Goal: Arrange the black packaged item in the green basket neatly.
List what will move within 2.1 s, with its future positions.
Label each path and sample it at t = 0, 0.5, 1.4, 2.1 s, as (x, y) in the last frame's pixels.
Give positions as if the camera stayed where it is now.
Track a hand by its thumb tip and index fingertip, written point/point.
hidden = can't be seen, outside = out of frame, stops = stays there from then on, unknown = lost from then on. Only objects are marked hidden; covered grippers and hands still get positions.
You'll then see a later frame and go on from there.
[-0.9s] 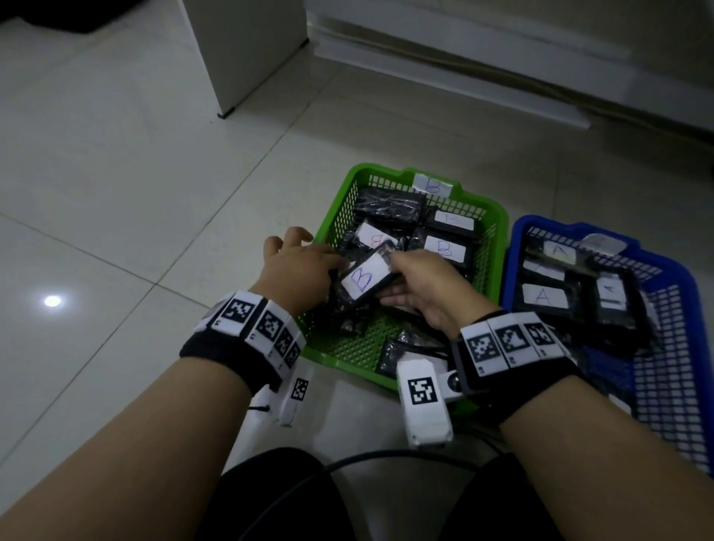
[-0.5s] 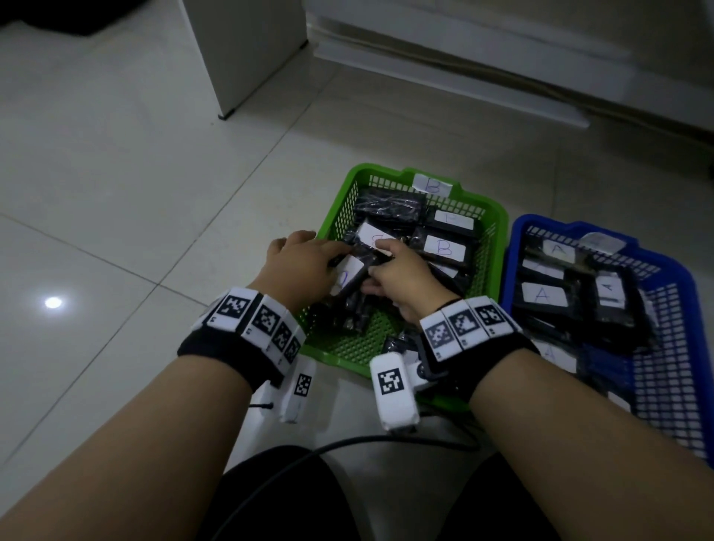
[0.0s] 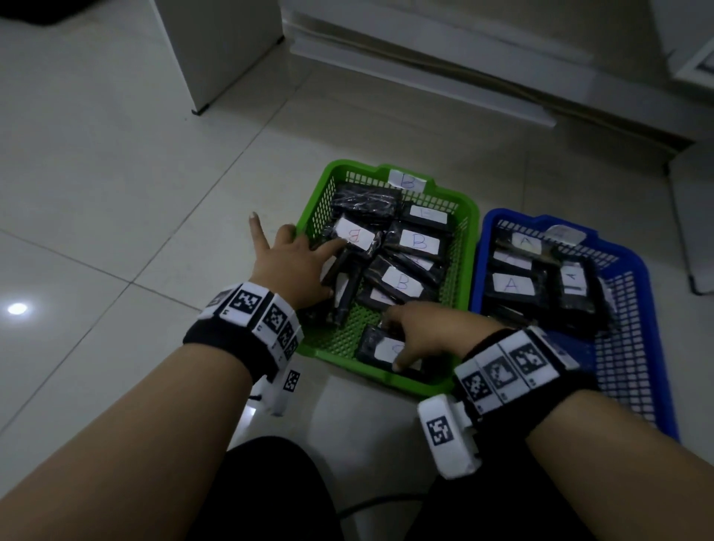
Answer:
black packet with white B label: (329, 271) (324, 259) hidden (323, 256)
black packet with white B label: (399, 281) (396, 305) (399, 323) (399, 323)
left hand: (340, 288)/(343, 234) (343, 297)/(357, 302) (333, 262)/(344, 253) (341, 304)/(344, 293)
right hand: (395, 372)/(388, 333) (400, 305)/(396, 288) (402, 292)/(398, 277) (414, 283)/(415, 272)

